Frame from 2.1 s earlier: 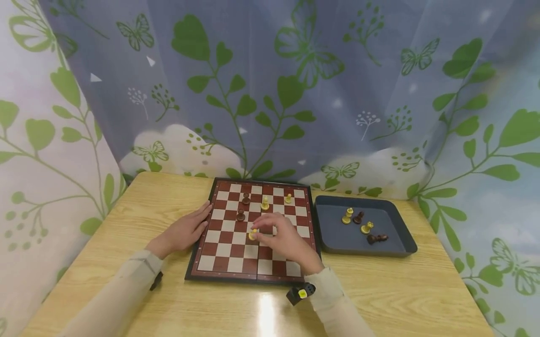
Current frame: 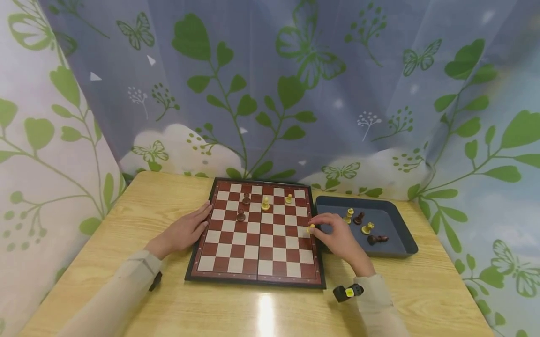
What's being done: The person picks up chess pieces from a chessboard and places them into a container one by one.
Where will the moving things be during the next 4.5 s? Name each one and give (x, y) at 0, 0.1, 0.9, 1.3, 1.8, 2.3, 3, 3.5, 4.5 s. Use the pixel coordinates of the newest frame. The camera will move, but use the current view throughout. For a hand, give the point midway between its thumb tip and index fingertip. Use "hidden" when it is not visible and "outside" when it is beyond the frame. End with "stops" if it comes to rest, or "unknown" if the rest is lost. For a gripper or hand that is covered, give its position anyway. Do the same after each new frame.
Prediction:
small yellow chess pawn: (311, 229) (315, 229) (343, 223) (348, 222) (352, 223) (349, 230) hidden hidden hidden
right hand: (307, 225) (312, 224) (338, 218) (344, 218) (348, 218) (347, 220) (324, 213) (298, 196) (288, 195)

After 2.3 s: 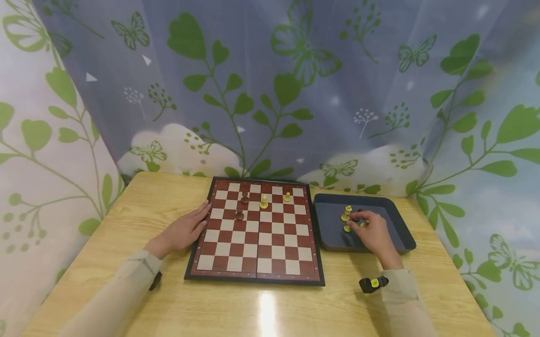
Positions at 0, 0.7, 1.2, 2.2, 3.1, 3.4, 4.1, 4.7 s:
small yellow chess pawn: (287, 197) (287, 197) (287, 197) (289, 198) (310, 191) (335, 195) (359, 214) (357, 219)
right hand: (345, 217) (322, 210) (296, 194) (286, 193) (310, 188) (332, 191) (356, 208) (353, 215)

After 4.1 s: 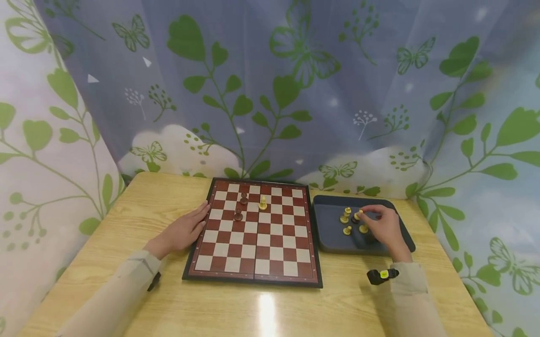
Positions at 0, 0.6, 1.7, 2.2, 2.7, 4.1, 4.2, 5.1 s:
small yellow chess pawn: (358, 215) (356, 221) (355, 231) stops
tall yellow chess piece: (262, 203) (262, 203) (262, 203) (262, 203) (263, 205) (288, 209) (294, 211) (354, 223)
right hand: (355, 210) (352, 217) (292, 202) (266, 195) (261, 200) (289, 204) (295, 205) (352, 217)

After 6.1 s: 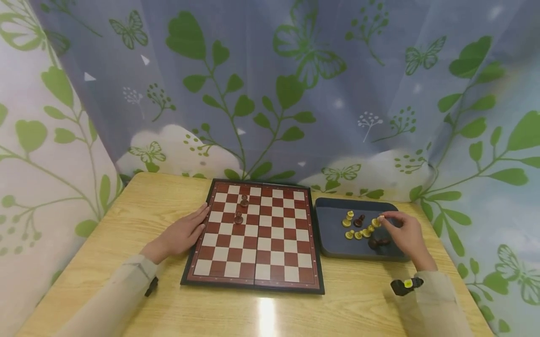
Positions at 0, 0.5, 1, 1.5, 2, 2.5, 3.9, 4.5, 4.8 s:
dark brown chess piece: (238, 219) (238, 219) (238, 219) (238, 219) (238, 219) (238, 219) (239, 218) (242, 214) (258, 217)
right hand: (375, 214) (370, 211) (370, 209) (358, 198) (299, 209) (263, 210) (237, 212) (242, 209) (256, 213)

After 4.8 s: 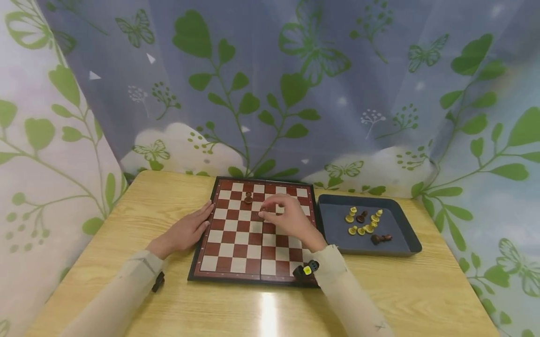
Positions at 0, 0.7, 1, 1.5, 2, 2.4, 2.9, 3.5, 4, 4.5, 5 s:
dark brown chess piece: (262, 214) (300, 215) (317, 216) (338, 214) (345, 215) (346, 217) (346, 219) (344, 225) stops
right hand: (260, 210) (300, 210) (318, 209) (336, 207) (340, 210) (341, 212) (340, 215) (340, 212) (309, 201) (270, 192) (248, 194)

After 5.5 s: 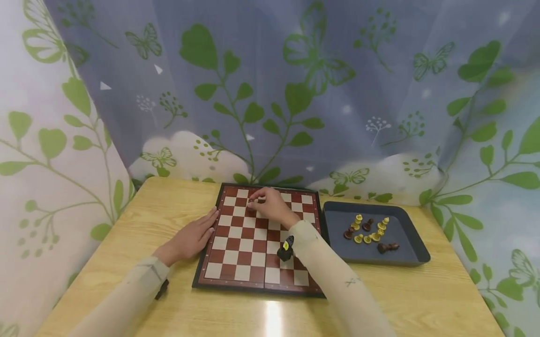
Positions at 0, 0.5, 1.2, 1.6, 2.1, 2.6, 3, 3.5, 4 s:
tall dark brown chess piece: (251, 204) (260, 208) (320, 226) (366, 236) (389, 242) (394, 236) stops
right hand: (250, 200) (259, 205) (316, 222) (362, 230) (386, 236) (390, 227) (390, 220) (390, 222) (390, 225)

